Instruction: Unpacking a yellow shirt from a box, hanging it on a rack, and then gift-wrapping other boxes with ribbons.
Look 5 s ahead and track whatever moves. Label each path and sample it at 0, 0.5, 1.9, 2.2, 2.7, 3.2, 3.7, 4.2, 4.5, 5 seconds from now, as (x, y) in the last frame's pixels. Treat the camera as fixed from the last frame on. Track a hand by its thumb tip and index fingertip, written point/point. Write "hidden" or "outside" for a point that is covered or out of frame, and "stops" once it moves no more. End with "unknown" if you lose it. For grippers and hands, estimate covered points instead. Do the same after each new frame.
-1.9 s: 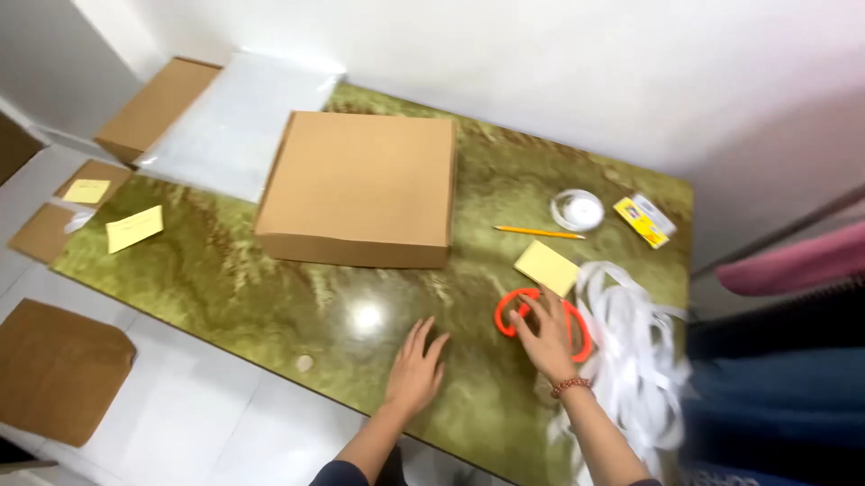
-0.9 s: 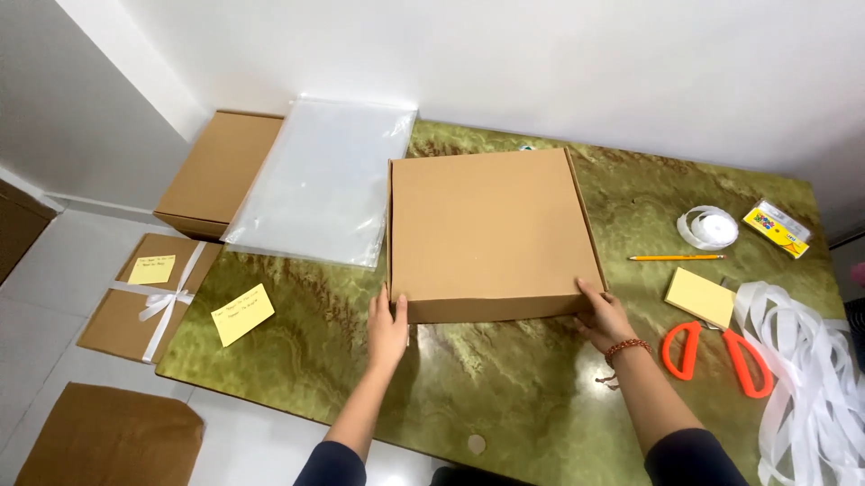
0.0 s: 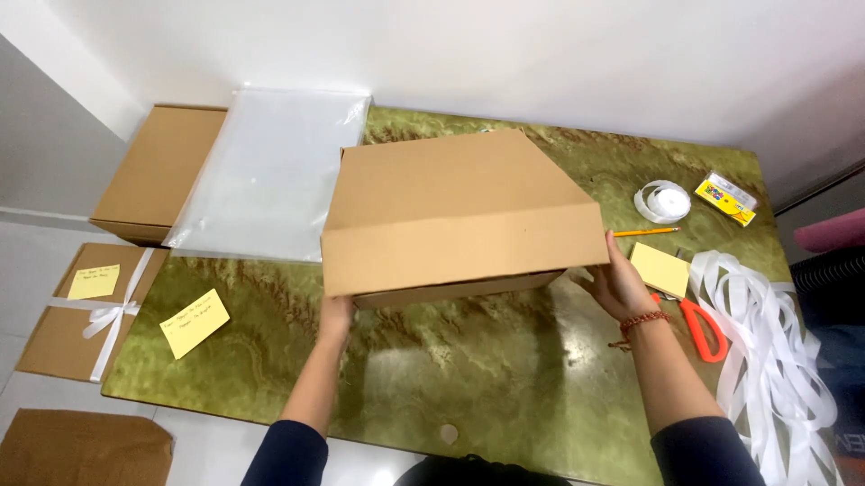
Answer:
large cardboard mailer box: (462, 227) (455, 192) (454, 159) (438, 179) stops
yellow polo shirt: hidden (434, 218) (443, 235) (434, 230) (393, 244) (387, 249) (393, 255) (396, 263) (396, 268) (526, 334)
clear plastic zip bag: hidden (437, 228) (442, 242) (438, 240) (411, 263) (413, 269) (413, 271) (421, 273) (440, 266) (590, 300)
left hand: (348, 282)/(343, 272) (360, 288)/(344, 264) (364, 291)/(345, 260) (401, 286)/(390, 251) (418, 259)/(415, 262) (400, 265)/(401, 265) (455, 231)/(440, 228) (467, 254)/(479, 257) (444, 241)/(447, 244) (522, 210)/(530, 219)
right hand: (611, 222)/(577, 230) (616, 134)/(589, 134) (500, 253)/(523, 251) (459, 244)/(471, 219) (446, 250)/(448, 241) (475, 263)/(471, 268) (463, 268)/(469, 244) (494, 259)/(494, 243) (541, 246)/(551, 216) (719, 257)/(728, 231)

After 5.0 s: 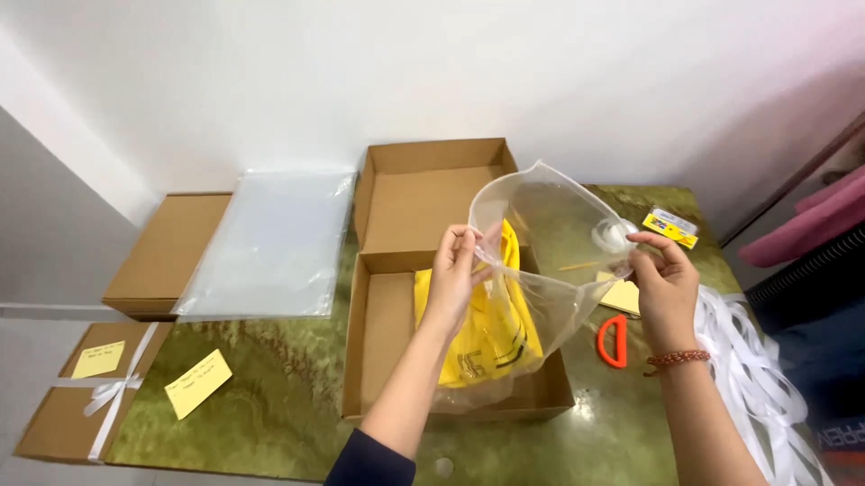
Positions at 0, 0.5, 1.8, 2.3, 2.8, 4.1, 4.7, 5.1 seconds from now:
yellow polo shirt: (481, 321) (523, 339) (502, 331) (489, 319) (491, 269) (628, 235) (718, 298) (731, 451)
clear plastic zip bag: (520, 283) (565, 325) (538, 327) (527, 327) (493, 277) (437, 284) (449, 305) (446, 325)
left hand: (471, 231)/(479, 238) (544, 295)/(545, 306) (440, 328)/(444, 327) (436, 314)/(435, 319) (347, 279)/(349, 283) (366, 319)/(331, 304) (437, 347)/(394, 323) (528, 445)/(504, 399)
right hand: (636, 256)/(636, 234) (669, 297)/(657, 267) (529, 291)/(535, 288) (521, 286)/(524, 277) (553, 249)/(551, 243) (629, 233)/(625, 220) (732, 272)/(723, 249) (799, 415)/(782, 377)

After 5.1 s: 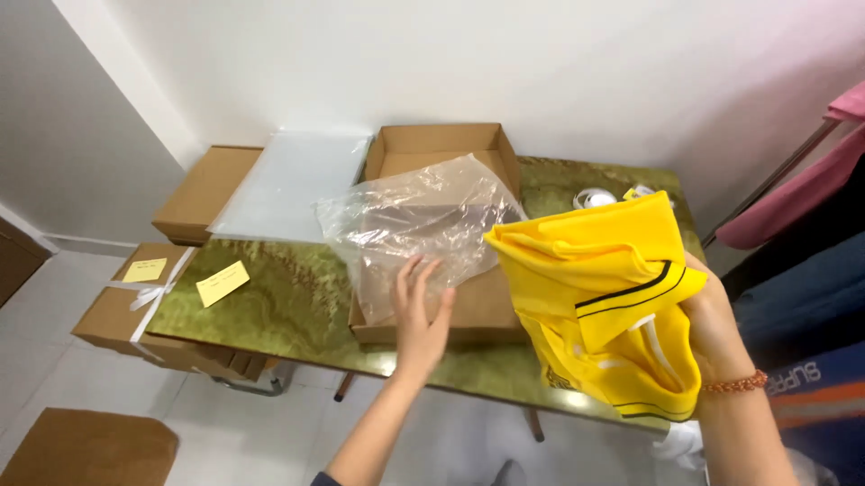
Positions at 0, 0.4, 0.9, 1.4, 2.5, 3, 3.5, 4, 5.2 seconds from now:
yellow polo shirt: (601, 304) outside outside outside outside outside outside outside outside
left hand: (450, 286)/(441, 260) outside/(530, 484) outside outside outside outside outside outside outside
right hand: (648, 271)/(645, 249) (565, 456)/(549, 417) outside outside outside outside outside outside outside

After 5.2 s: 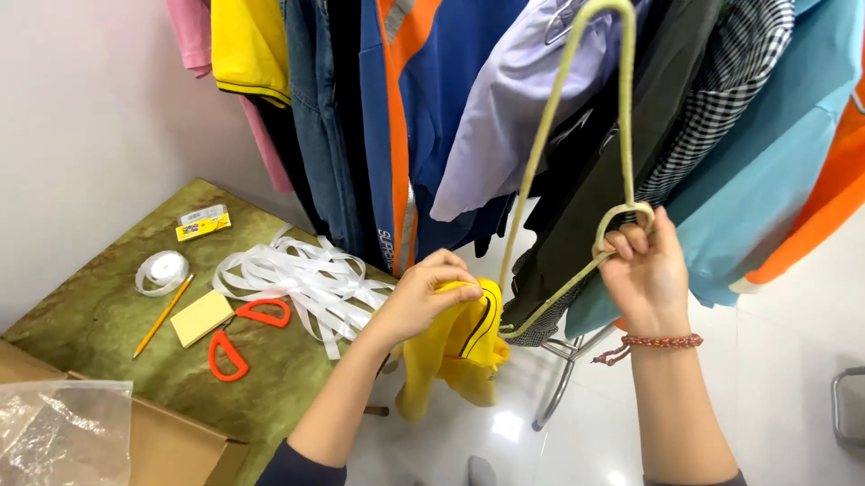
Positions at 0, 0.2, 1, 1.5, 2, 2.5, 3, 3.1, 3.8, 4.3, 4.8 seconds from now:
yellow polo shirt: (456, 348) (452, 356) (476, 377) (443, 409) (410, 390) (377, 377) (385, 374) (396, 372) (480, 350) (472, 360) (467, 339)
pale green plastic hanger: (588, 203) (573, 225) (557, 294) (498, 329) (466, 315) (412, 316) (344, 337) (340, 356) (469, 323) (471, 292) (425, 284)
left hand: (479, 293)/(478, 294) (482, 288)/(486, 293) (459, 287)/(464, 288) (437, 323)/(442, 318) (249, 378)/(256, 369) (166, 389)/(190, 374) (272, 357)/(274, 359) (313, 351)/(313, 351) (387, 326)/(400, 312) (375, 308)/(385, 295) (356, 319)/(371, 302)
right hand: (661, 208)/(644, 214) (631, 220)/(621, 232) (584, 266)/(589, 286) (494, 269)/(499, 288) (493, 229)/(495, 248) (467, 226)/(483, 262) (437, 226)/(479, 267) (424, 259)/(421, 264) (556, 244)/(515, 248) (577, 301)/(575, 321) (628, 228)/(640, 261)

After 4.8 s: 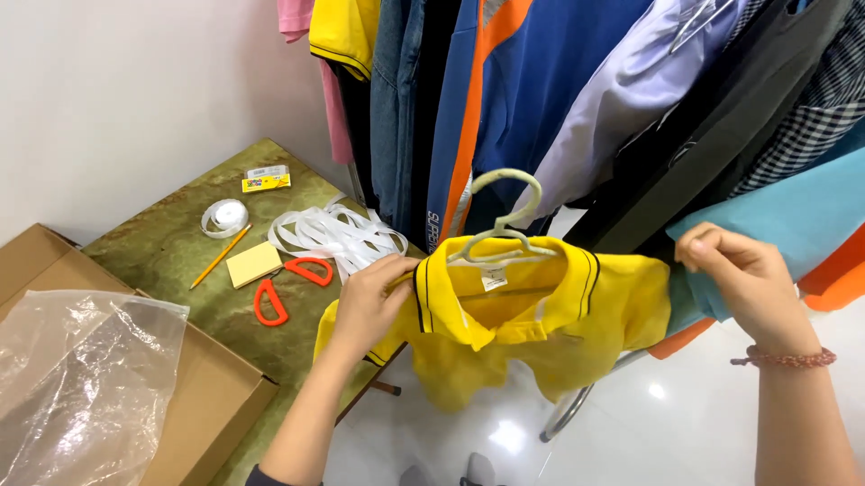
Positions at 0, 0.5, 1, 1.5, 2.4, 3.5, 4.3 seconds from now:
yellow polo shirt: (507, 321) (502, 326) (591, 387) (693, 396) (628, 275) (705, 111) (659, 152)
pale green plastic hanger: (500, 243) (518, 249) (582, 248) (742, 155) (846, 24) outside outside
left hand: (405, 283)/(422, 270) (424, 280)/(440, 267) (480, 271)/(500, 265) (541, 191)/(549, 179) (566, 201)/(569, 196) (678, 39)/(676, 12) (655, 58)/(645, 26)
right hand: (692, 240)/(699, 275) (632, 316)/(627, 324) (778, 416)/(683, 354) outside/(817, 316) (723, 199)/(728, 159) outside outside

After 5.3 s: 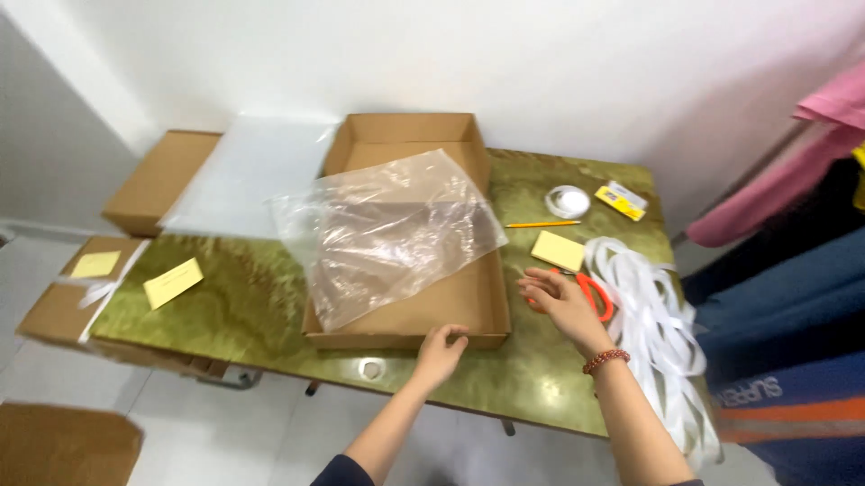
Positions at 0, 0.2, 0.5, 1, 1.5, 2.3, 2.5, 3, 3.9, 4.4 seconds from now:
clear plastic zip bag: (389, 232) (389, 232) (389, 232) (392, 227) (406, 235) (415, 275) (413, 276) (416, 301) (408, 317) (401, 328)
left hand: (465, 340)/(466, 331) (392, 342)/(392, 332) (355, 360)/(359, 349) (421, 321)/(436, 321) (393, 263)/(397, 274) (299, 332)/(295, 333) (304, 300)/(303, 317) (311, 349)/(318, 353) (285, 292)/(272, 306) (272, 318)/(266, 326)
right hand: (527, 291)/(526, 271) (476, 294)/(481, 275) (463, 271)/(468, 256) (477, 249)/(465, 241) (533, 266)/(516, 257) (526, 309)/(526, 302) (522, 307)/(538, 293) (426, 313)/(432, 277) (367, 292)/(363, 259) (461, 254)/(478, 235)

